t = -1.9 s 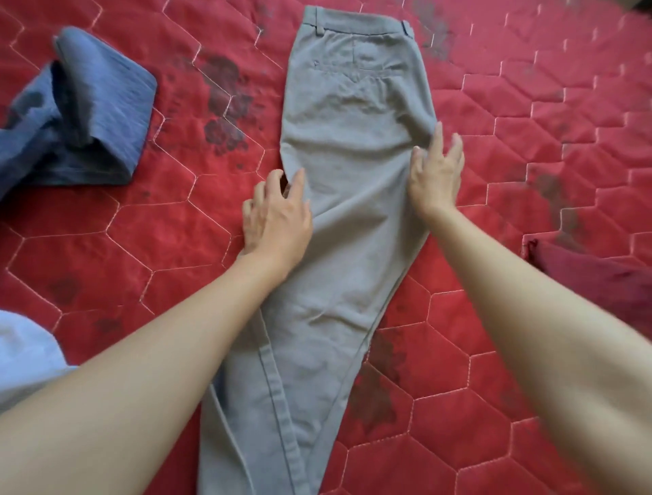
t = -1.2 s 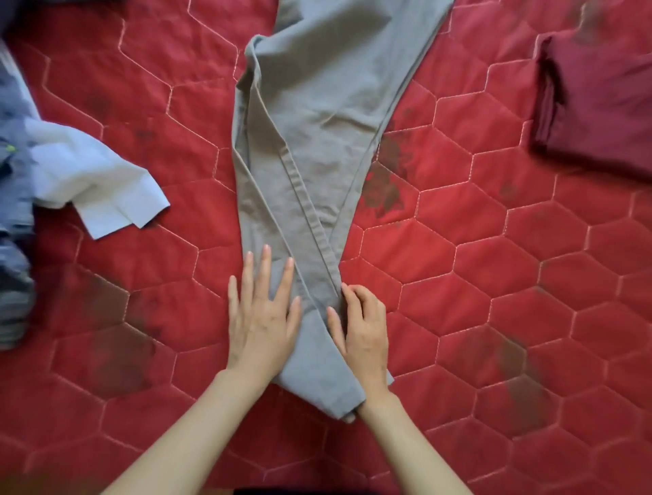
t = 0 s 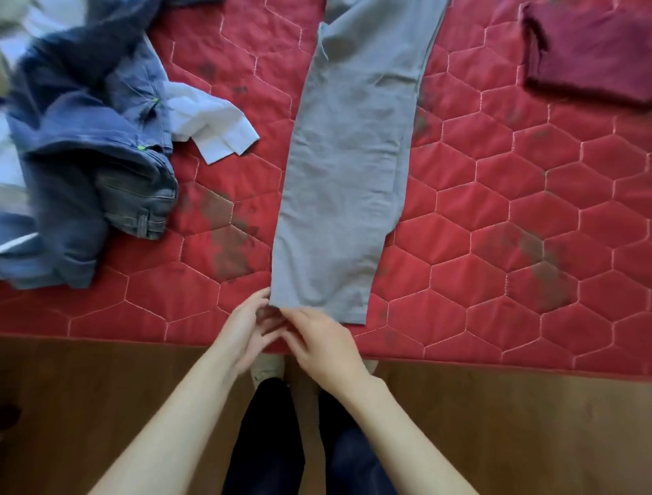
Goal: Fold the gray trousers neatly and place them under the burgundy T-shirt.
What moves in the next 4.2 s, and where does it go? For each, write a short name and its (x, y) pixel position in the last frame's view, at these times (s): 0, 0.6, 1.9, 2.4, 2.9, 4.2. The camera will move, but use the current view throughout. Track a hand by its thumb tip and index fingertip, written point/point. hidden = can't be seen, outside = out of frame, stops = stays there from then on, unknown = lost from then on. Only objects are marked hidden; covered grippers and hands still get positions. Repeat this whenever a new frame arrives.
gray trousers: (359, 97) (360, 105) (360, 118) (360, 103) (361, 112) (381, 123)
left hand: (270, 308)/(287, 291) (296, 263)/(298, 260) (296, 322)/(293, 310) (299, 227)/(305, 240) (331, 271)/(331, 260) (341, 327)/(356, 335)
right hand: (286, 332)/(280, 313) (372, 282)/(369, 289) (391, 326)/(393, 315) (364, 186)/(379, 184) (428, 271)/(424, 279) (457, 327)/(476, 357)

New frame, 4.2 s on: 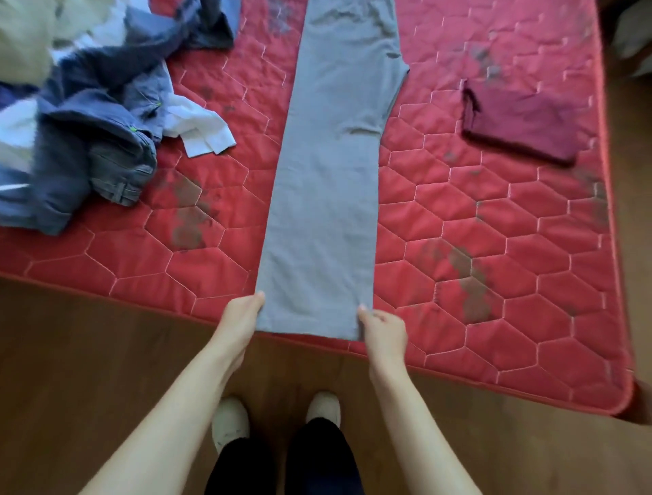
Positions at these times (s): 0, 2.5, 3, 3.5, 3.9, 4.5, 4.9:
gray trousers: (334, 143) (333, 193) stops
left hand: (263, 290)/(277, 301) (295, 245)/(314, 235) (317, 204)/(326, 186) (318, 136)/(331, 122) (312, 130)/(330, 127) (337, 54)/(339, 40) (342, 20)/(346, 6)
right hand: (363, 299)/(373, 322) (341, 250)/(326, 233) (319, 149)/(316, 132) (374, 102)/(377, 86) (342, 137)/(334, 123) (360, 68)/(357, 55) (360, 20)/(362, 4)

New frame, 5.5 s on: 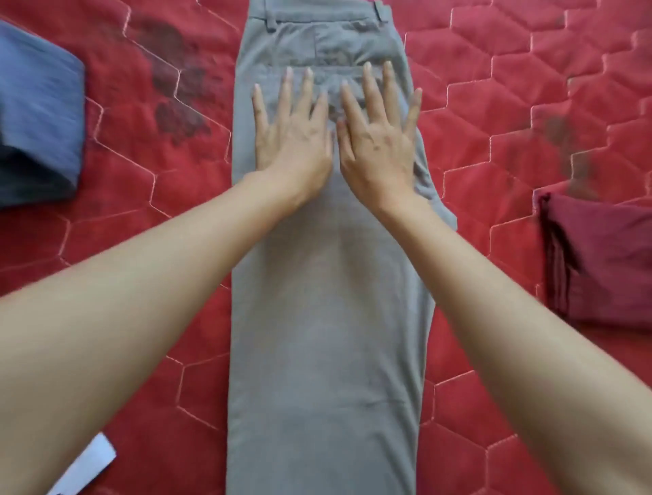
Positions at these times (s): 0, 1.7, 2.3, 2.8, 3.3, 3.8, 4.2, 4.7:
gray trousers: (328, 316) (328, 316) (328, 316) (319, 306) (323, 216) (320, 343) (320, 405) (320, 396)
left hand: (329, 121)/(318, 84) outside unknown
right hand: (341, 121)/(343, 83) outside unknown

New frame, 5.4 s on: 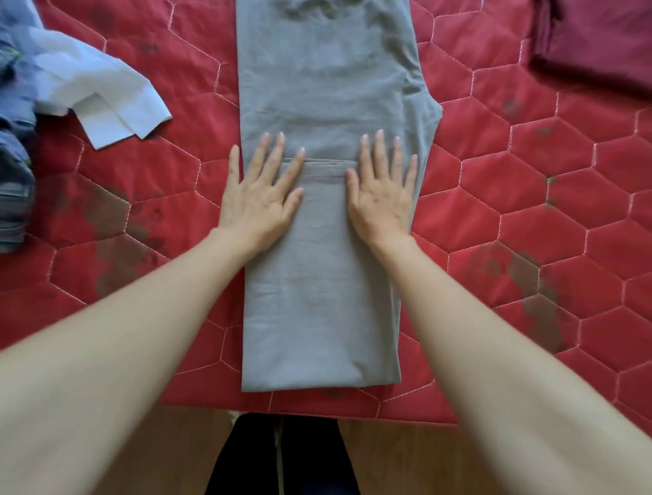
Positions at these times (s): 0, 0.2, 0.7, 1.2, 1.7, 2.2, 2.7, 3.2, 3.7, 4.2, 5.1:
left hand: (298, 190)/(296, 152) (302, 191)/(291, 148) (282, 356)/(285, 315) (277, 228)/(275, 190) (261, 170)/(251, 157) (267, 159)/(258, 150) (261, 168)/(248, 154) (260, 159)/(249, 149) (258, 168)/(248, 145) (292, 343)/(288, 302) (289, 349)/(278, 301)
right hand: (353, 172)/(369, 138) (369, 183)/(386, 146) (369, 360)/(381, 326) (361, 240)/(370, 202) (356, 185)/(363, 162) (356, 180)/(363, 160) (358, 161)/(366, 165) (358, 159)/(366, 159) (307, 192)/(307, 156) (312, 185)/(311, 149) (366, 326)/(385, 289)

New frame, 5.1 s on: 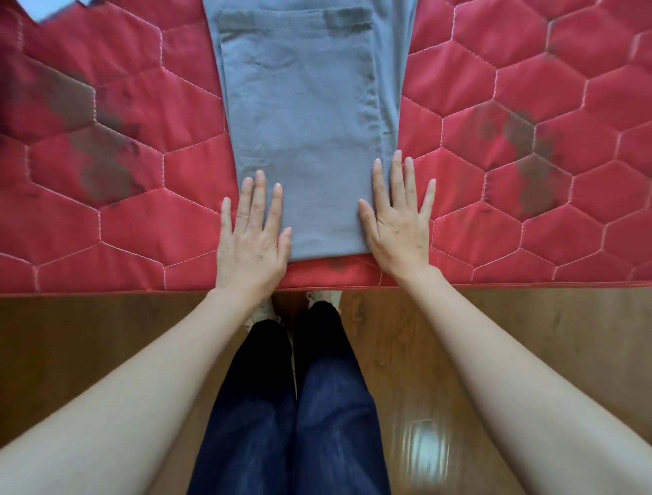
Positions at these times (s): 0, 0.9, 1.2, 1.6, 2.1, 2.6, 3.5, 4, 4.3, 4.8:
gray trousers: (306, 82) (309, 44) outside outside outside outside outside stops
left hand: (290, 229)/(273, 184) (223, 208)/(228, 195) (67, 165)/(65, 124) (42, 55)/outside outside outside outside (184, 25)/outside (285, 67)/(280, 24) (244, 7)/outside
right hand: (363, 201)/(380, 163) (415, 179)/(418, 170) (560, 140)/(572, 122) (571, 43)/outside outside outside outside (406, 5)/outside (293, 36)/outside (379, 67)/(410, 32)

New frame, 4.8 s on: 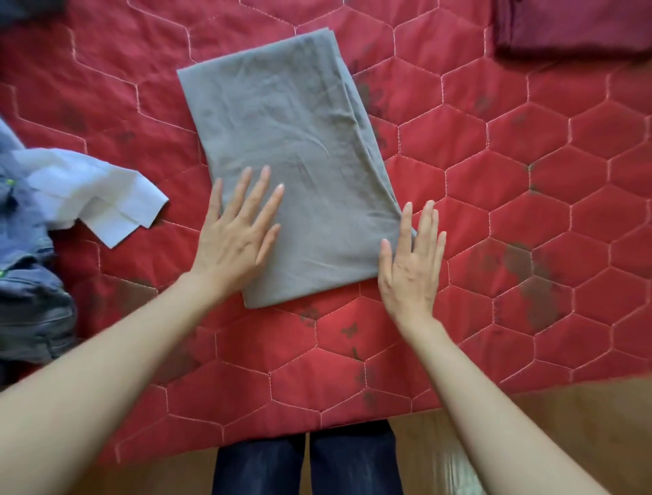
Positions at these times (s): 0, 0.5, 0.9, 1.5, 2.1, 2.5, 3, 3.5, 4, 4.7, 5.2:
gray trousers: (295, 173) (297, 179) (293, 210) (302, 251) (302, 251) (302, 251) (302, 251) (302, 251) (304, 252) (393, 223) (633, 146)
left hand: (274, 220)/(275, 184) (285, 95)/(297, 60) (237, 158)/(229, 117) (284, 297)/(275, 254) (219, 304)/(215, 264) (272, 293)/(275, 257) (294, 236)/(293, 202) (241, 229)/(228, 188) (229, 265)/(195, 231) (306, 234)/(276, 196) (547, 148)/(535, 104)
right hand: (389, 240)/(411, 209) (357, 250)/(384, 222) (336, 264)/(363, 234) (298, 266)/(296, 229) (373, 276)/(378, 244) (346, 275)/(351, 241) (287, 219)/(283, 186) (344, 209)/(354, 173) (391, 235)/(406, 203) (464, 202)/(482, 165) outside

